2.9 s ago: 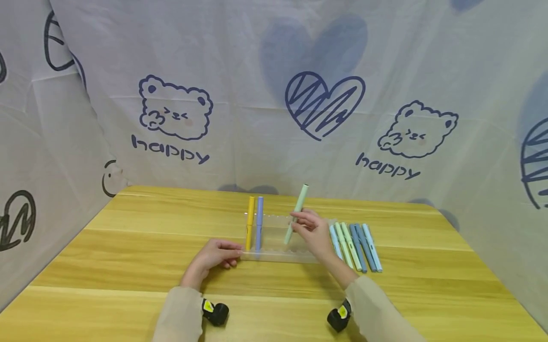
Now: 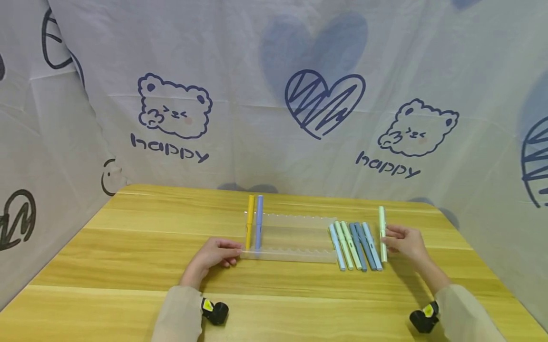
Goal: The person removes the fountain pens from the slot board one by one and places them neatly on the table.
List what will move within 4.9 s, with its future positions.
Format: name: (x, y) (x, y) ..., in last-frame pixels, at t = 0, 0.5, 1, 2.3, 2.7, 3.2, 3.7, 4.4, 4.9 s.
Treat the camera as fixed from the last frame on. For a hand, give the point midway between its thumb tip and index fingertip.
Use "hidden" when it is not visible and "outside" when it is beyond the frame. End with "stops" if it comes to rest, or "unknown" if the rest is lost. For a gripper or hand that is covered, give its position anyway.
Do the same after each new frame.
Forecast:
pale green fountain pen: (383, 234) (380, 242) (378, 243) stops
right hand: (375, 228) (374, 238) (372, 240) (374, 239) (376, 233) (365, 229) (348, 223) (322, 224) (295, 228)

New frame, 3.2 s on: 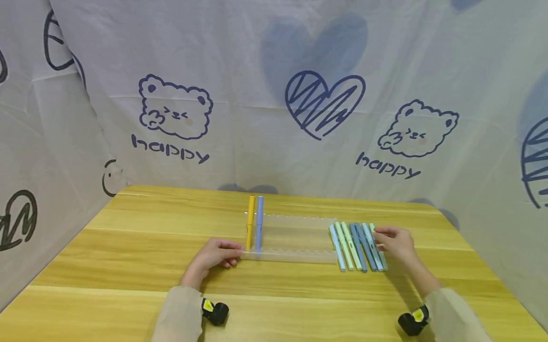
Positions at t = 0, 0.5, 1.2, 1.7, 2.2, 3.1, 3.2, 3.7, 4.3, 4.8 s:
lavender fountain pen: (259, 223) (259, 223) (259, 223) (259, 223) (259, 223) (260, 224) (259, 224) (261, 222) (265, 215) (275, 220)
right hand: (365, 229) (348, 224) (322, 224) (295, 228) (272, 225) (256, 229) (255, 229) (256, 227) (259, 219) (269, 221)

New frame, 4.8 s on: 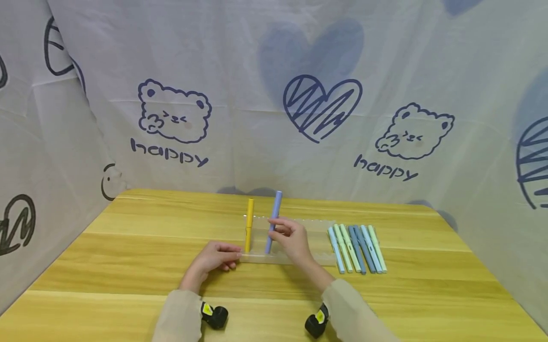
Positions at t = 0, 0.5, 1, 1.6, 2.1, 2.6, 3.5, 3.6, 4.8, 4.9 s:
lavender fountain pen: (274, 222) (289, 224) (308, 224) (335, 226) (359, 232) (380, 230) (387, 243) (387, 244) (385, 250) (385, 250)
right hand: (268, 224) (288, 219) (302, 220) (328, 219) (352, 221) (373, 220) (376, 235) (376, 235) (376, 242) (376, 242)

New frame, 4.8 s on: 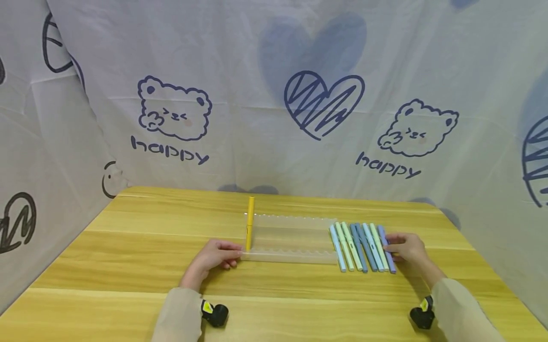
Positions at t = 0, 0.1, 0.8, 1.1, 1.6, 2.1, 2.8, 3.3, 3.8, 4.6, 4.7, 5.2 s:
right hand: (378, 240) (378, 240) (380, 234) (373, 230) (352, 228) (328, 225) (294, 224) (268, 224) (249, 224) (245, 225) (245, 224) (245, 218)

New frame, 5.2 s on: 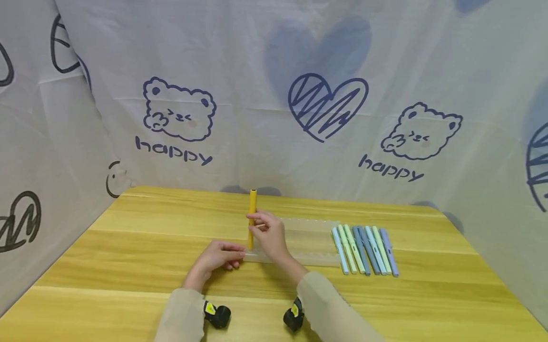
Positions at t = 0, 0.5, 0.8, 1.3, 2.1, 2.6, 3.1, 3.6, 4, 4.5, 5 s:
yellow fountain pen: (252, 219) (259, 222) (264, 224) (278, 232) (310, 239) (341, 240) (368, 240) (386, 238) (398, 240) (400, 251) (396, 251)
right hand: (248, 219) (255, 218) (260, 219) (273, 227) (304, 233) (333, 234) (360, 232) (378, 227) (385, 228) (390, 240) (387, 241)

